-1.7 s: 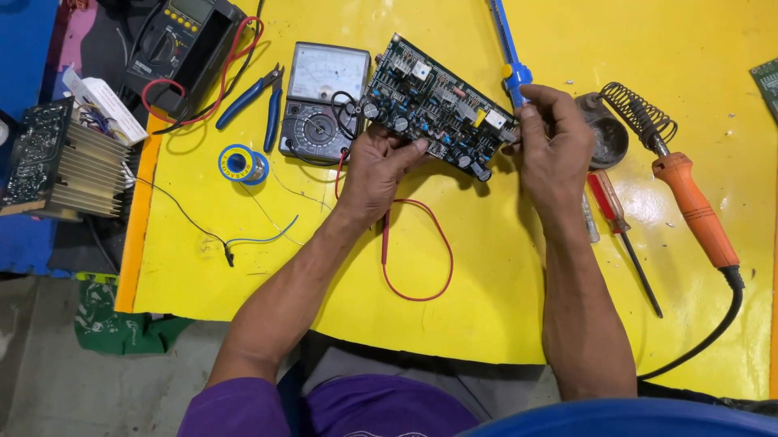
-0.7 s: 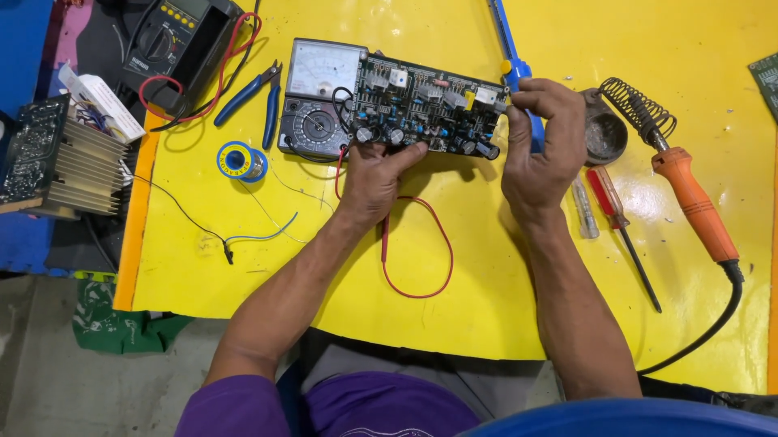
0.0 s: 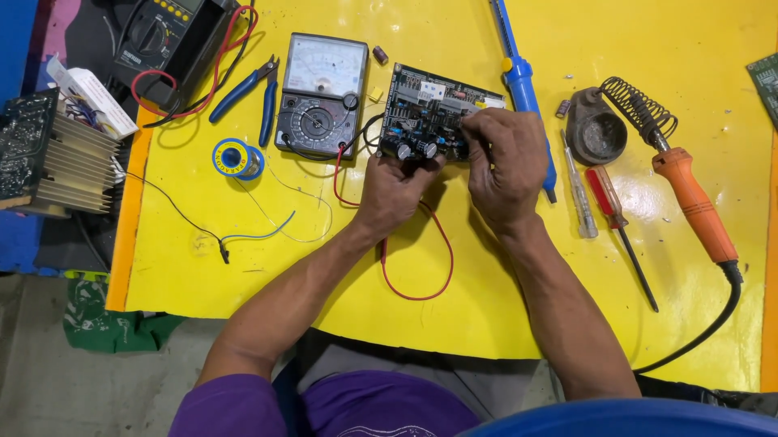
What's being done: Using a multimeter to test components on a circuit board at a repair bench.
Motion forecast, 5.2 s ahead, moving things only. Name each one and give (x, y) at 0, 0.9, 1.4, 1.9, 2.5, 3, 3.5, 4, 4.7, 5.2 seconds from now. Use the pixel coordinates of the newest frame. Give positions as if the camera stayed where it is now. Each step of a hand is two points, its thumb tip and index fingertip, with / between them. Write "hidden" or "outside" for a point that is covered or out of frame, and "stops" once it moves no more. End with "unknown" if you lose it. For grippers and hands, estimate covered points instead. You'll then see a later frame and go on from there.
left hand: (440, 166)/(438, 184) (438, 171)/(442, 171) (444, 165)/(449, 147) (444, 166)/(447, 150) (447, 155)/(452, 147) (445, 154)/(450, 143) (441, 169)/(445, 161) (444, 166)/(448, 158) (426, 141)/(419, 146) (430, 144)/(431, 135)
right hand: (468, 126)/(467, 120) (461, 125)/(463, 121) (462, 120)/(466, 122) (463, 122)/(465, 124) (465, 119)/(465, 121) (466, 118)/(466, 121) (467, 120)/(465, 125) (467, 124)/(466, 128) (509, 111)/(513, 85) (500, 110)/(509, 84)

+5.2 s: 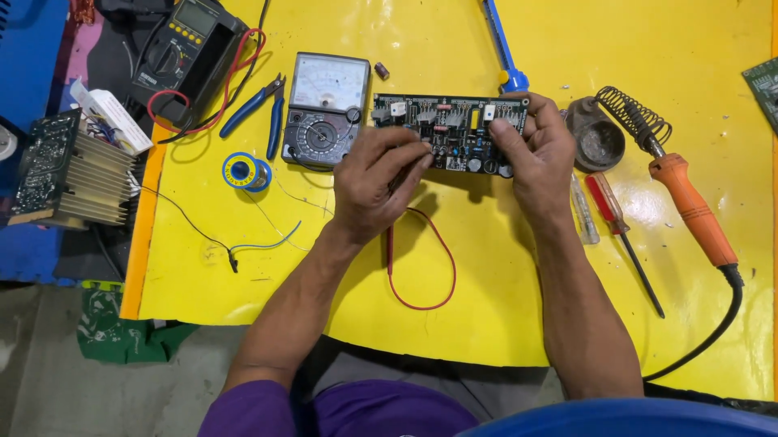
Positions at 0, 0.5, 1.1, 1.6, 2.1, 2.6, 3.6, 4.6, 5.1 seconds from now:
dark green circuit board with components: (447, 132) (436, 140) (433, 141) (433, 141) (432, 141) (432, 141) (428, 140) (426, 151) (436, 150)
left hand: (429, 156)/(430, 147) (417, 140)/(421, 132) (425, 136)/(426, 131) (424, 133)/(426, 136) (423, 132)/(426, 136) (423, 133)/(425, 139) (426, 134)/(429, 136) (418, 151)/(408, 107) (424, 157)/(425, 146)
right hand: (497, 122)/(506, 97) (480, 126)/(486, 103) (477, 127)/(482, 105) (477, 126)/(484, 105) (475, 127)/(482, 105) (474, 127)/(482, 104) (472, 118)/(476, 93) (467, 124)/(480, 87) (470, 124)/(488, 90)

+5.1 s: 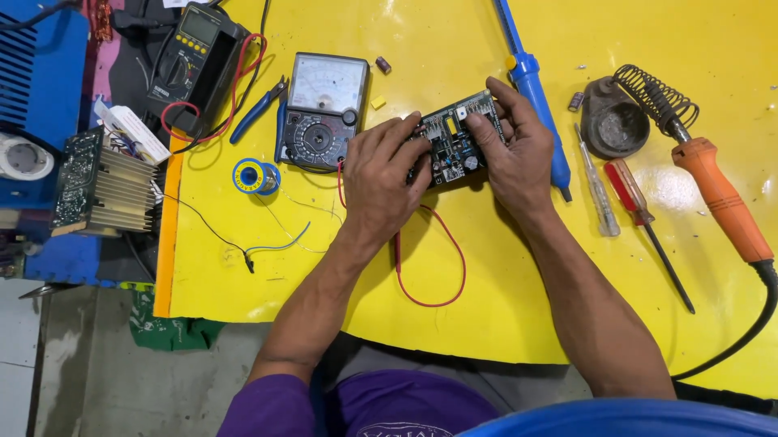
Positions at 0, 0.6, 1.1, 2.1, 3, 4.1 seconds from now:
dark green circuit board with components: (438, 147) (433, 150) (433, 149) (432, 160) stops
left hand: (426, 154)/(426, 143) (424, 152)/(422, 145) (427, 147)/(426, 138) (428, 152)/(429, 149) (427, 158)/(427, 160) (416, 202)/(418, 142)
right hand: (471, 118)/(490, 81) (467, 122)/(487, 84) (469, 118)/(485, 85) (436, 154)/(436, 145) (438, 151)/(438, 142) (440, 157)/(437, 156)

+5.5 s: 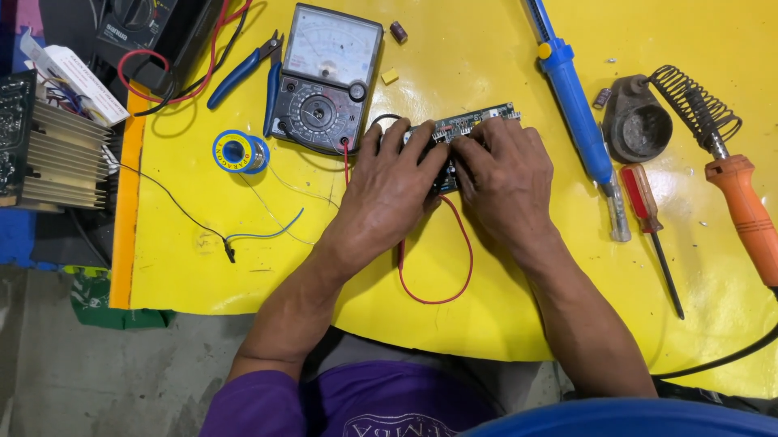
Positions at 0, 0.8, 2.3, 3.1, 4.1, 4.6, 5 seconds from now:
left hand: (432, 198)/(448, 150) (436, 198)/(445, 149) (449, 146)/(446, 140) (448, 143)/(446, 134) (445, 144)/(440, 136) stops
right hand: (458, 144)/(456, 146) (517, 127)/(513, 120) (470, 190)/(502, 107) (469, 188)/(503, 102) (468, 191)/(498, 101) stops

